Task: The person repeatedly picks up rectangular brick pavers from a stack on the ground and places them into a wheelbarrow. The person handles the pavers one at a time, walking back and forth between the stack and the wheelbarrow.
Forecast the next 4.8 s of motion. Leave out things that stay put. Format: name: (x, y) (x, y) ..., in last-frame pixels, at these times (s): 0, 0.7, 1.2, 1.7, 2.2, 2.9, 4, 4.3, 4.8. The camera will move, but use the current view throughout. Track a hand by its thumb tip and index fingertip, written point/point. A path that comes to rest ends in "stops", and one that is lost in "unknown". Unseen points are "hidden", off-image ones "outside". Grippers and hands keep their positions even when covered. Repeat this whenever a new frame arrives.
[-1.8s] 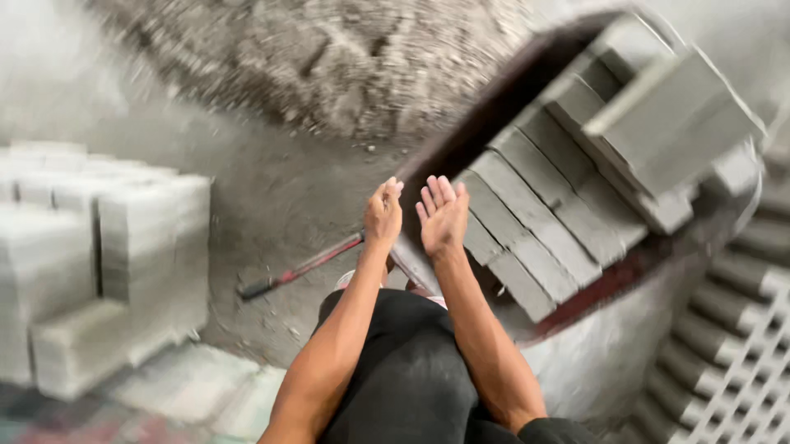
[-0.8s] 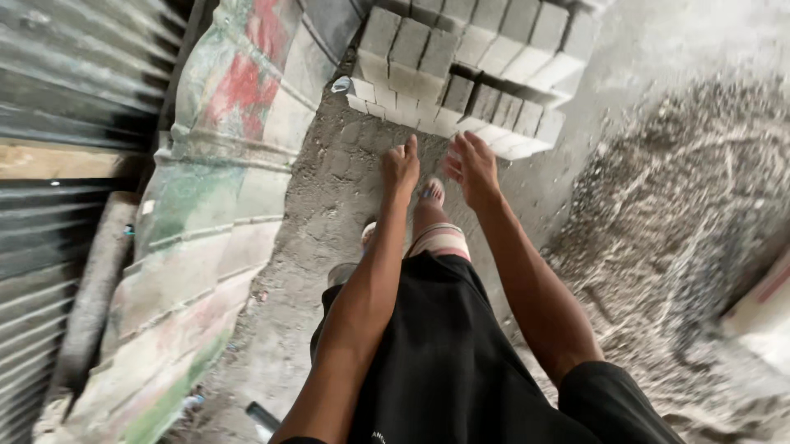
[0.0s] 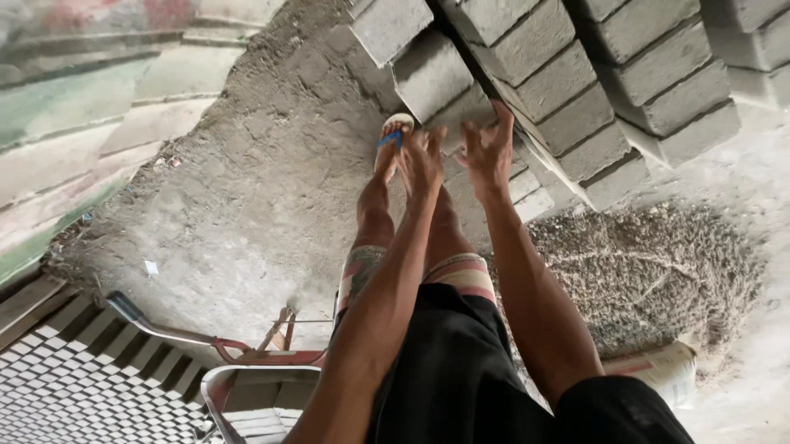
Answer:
gray rectangular brick paver: (467, 118) (521, 123) (511, 273) outside (486, 437) (474, 395) (448, 246) (448, 246) hidden
left hand: (441, 133)/(437, 154) (493, 150)/(480, 153) (582, 256)/(532, 231) outside outside/(513, 432) (518, 397)/(517, 366) (408, 291)/(420, 275) (395, 277)/(396, 267) (348, 249)/(362, 258)
right hand: (470, 125)/(495, 107) (533, 153)/(549, 177) (533, 352)/(551, 338) outside outside (456, 430)/(467, 406) (464, 350)/(459, 312) (446, 328)/(441, 294) (419, 276)/(415, 252)

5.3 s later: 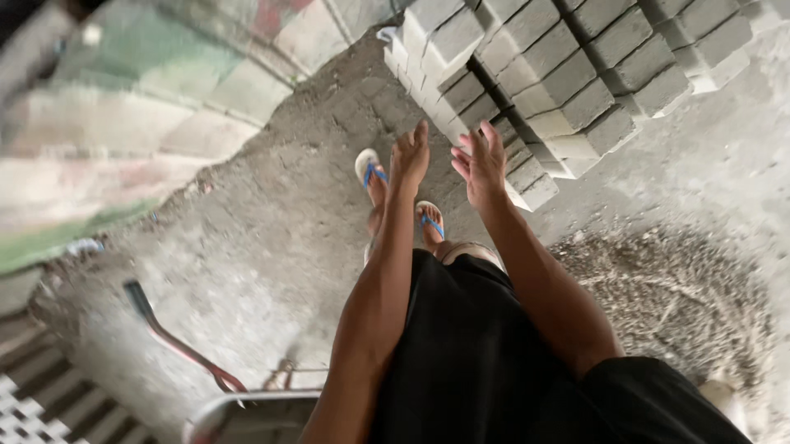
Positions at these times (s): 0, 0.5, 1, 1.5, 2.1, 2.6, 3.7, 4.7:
gray rectangular brick paver: (454, 39) (424, 44) (461, 39) (546, 143) outside outside outside outside
left hand: (423, 124)/(416, 138) (414, 75)/(398, 94) (420, 66)/(409, 96) (547, 47)/(513, 70) outside/(435, 412) outside outside outside
right hand: (475, 137)/(485, 133) (429, 49)/(465, 42) (465, 60)/(491, 76) (565, 187)/(568, 181) outside outside outside outside

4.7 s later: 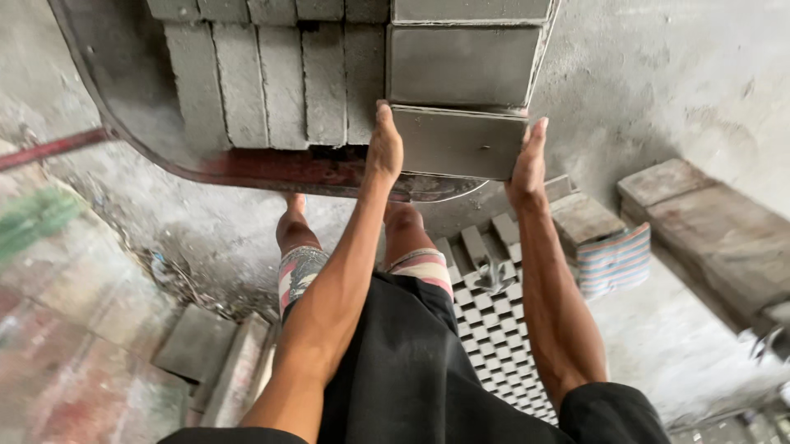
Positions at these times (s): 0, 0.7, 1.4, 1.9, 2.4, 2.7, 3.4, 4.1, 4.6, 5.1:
gray rectangular brick paver: (457, 143) (405, 189) stops
left hand: (385, 111)/(386, 110) (300, 189)/(320, 161) outside/(20, 393) outside outside outside unknown
right hand: (547, 124)/(504, 106) (506, 198)/(497, 157) (23, 364)/(33, 324) outside outside outside unknown

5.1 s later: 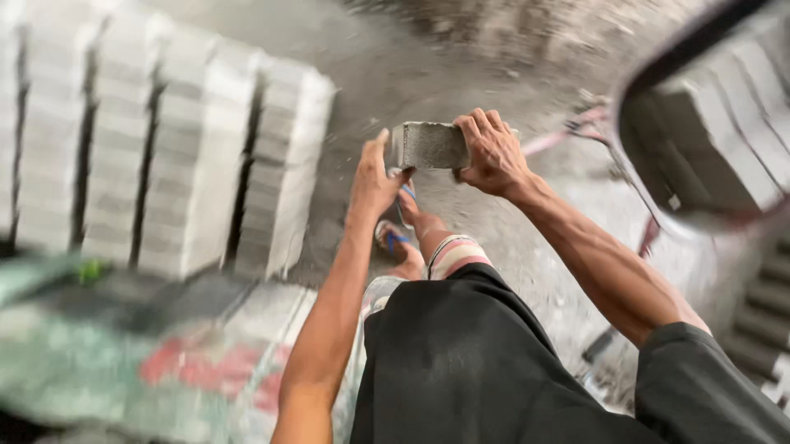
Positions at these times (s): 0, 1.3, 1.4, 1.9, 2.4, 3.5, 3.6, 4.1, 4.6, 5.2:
gray rectangular brick paver: (442, 146) outside outside stops
gray rectangular brick paver: (274, 82) (274, 82) (274, 82) (274, 82) (274, 82) (274, 82) (274, 82) (222, 83) (216, 54) (425, 64)
left hand: (414, 176)/(386, 137) outside outside outside (629, 56)/(605, 63) (212, 98)/(242, 127) (207, 88)/(238, 122) (192, 68)/(228, 117) (200, 59)/(177, 94) (384, 86)/(371, 75)
right hand: (461, 182)/(460, 135) outside outside outside (665, 64)/(661, 42) (244, 37)/(251, 36) (243, 37)/(251, 39) (233, 28)/(227, 24) (249, 61)/(199, 48) (434, 113)/(421, 50)

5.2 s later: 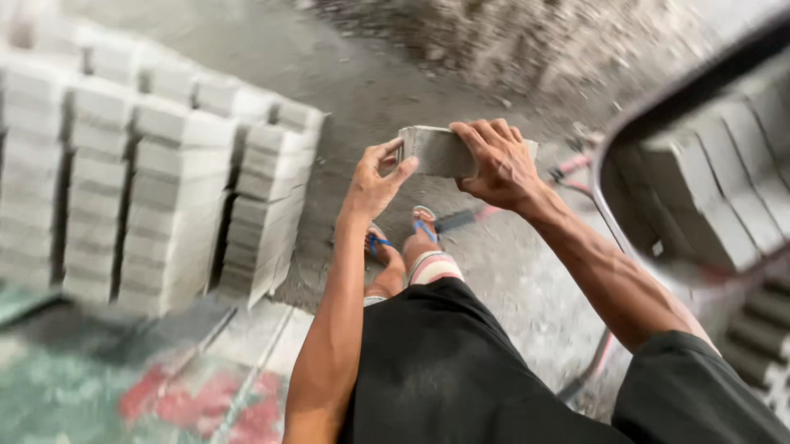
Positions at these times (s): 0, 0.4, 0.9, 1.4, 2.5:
gray rectangular brick paver: (459, 152) (784, 127) outside outside outside
left hand: (417, 167)/(402, 148) (710, 124)/(678, 113) outside outside (458, 175)/(444, 171)
right hand: (465, 190)/(454, 134) (716, 170)/(749, 121) outside outside (494, 150)/(481, 137)

